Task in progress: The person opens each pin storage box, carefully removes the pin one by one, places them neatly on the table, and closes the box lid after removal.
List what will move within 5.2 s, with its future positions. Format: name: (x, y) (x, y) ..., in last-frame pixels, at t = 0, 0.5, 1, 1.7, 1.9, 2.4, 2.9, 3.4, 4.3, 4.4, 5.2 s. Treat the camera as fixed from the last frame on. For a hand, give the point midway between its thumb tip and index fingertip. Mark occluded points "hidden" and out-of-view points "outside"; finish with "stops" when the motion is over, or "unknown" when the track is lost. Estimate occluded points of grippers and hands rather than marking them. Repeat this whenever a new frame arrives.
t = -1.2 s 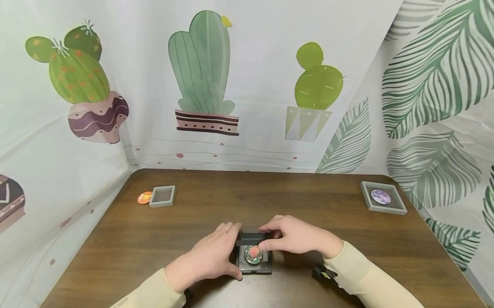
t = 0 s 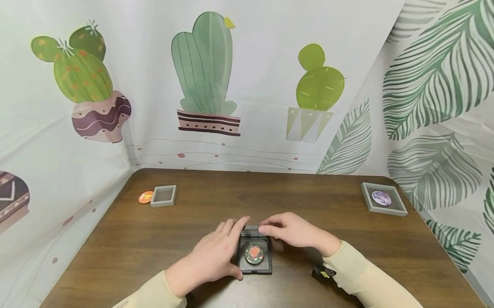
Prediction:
right hand: (255, 227) (255, 224) (256, 224) (257, 220) (256, 218) (256, 213) (254, 217) (251, 226) (255, 236) stops

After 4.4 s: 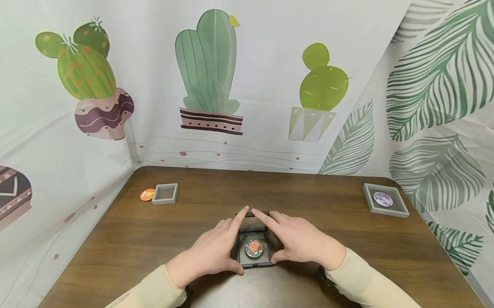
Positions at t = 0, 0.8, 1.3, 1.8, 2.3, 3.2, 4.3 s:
left hand: (242, 238) (242, 238) (239, 241) (234, 231) (240, 240) (244, 250) (247, 251)

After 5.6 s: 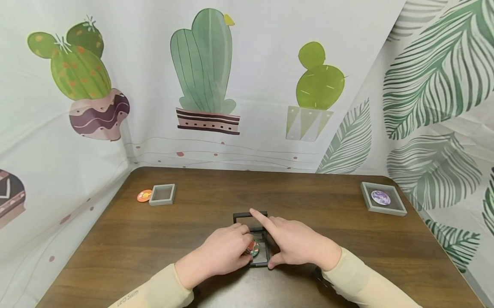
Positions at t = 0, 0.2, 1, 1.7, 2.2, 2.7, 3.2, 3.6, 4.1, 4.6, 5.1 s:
round green pin with red flower: (253, 248) (251, 246) (242, 243) (238, 236) (234, 231) (230, 224) (221, 211) (212, 202) (200, 197) (190, 196) (187, 196)
left hand: (242, 250) (240, 249) (235, 245) (232, 237) (229, 232) (226, 224) (216, 212) (208, 202) (197, 197) (187, 195) (182, 196)

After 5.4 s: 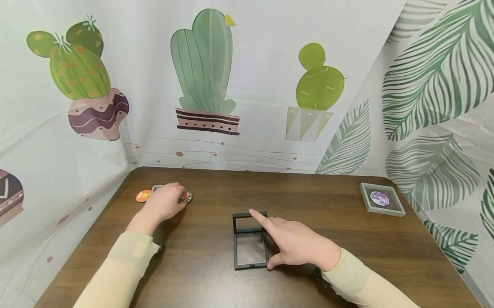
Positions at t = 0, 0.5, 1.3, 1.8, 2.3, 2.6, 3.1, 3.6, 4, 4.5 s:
left hand: (180, 198) (181, 200) (181, 199) (182, 191) (195, 189) (206, 191) (219, 198) (229, 211) (234, 214) (233, 216)

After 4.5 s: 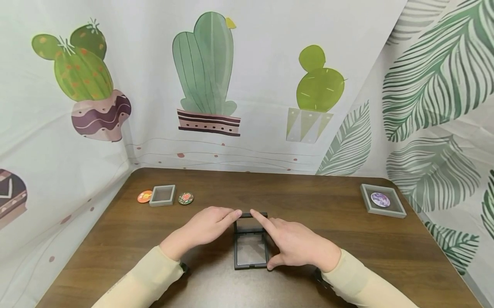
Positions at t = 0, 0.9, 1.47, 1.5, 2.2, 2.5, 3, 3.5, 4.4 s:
left hand: (234, 217) (235, 220) (235, 228) (235, 229) (235, 238) (237, 241) (236, 244) (236, 246) (234, 252)
right hand: (254, 238) (255, 237) (255, 237) (255, 237) (256, 241) (256, 243) (258, 246) stops

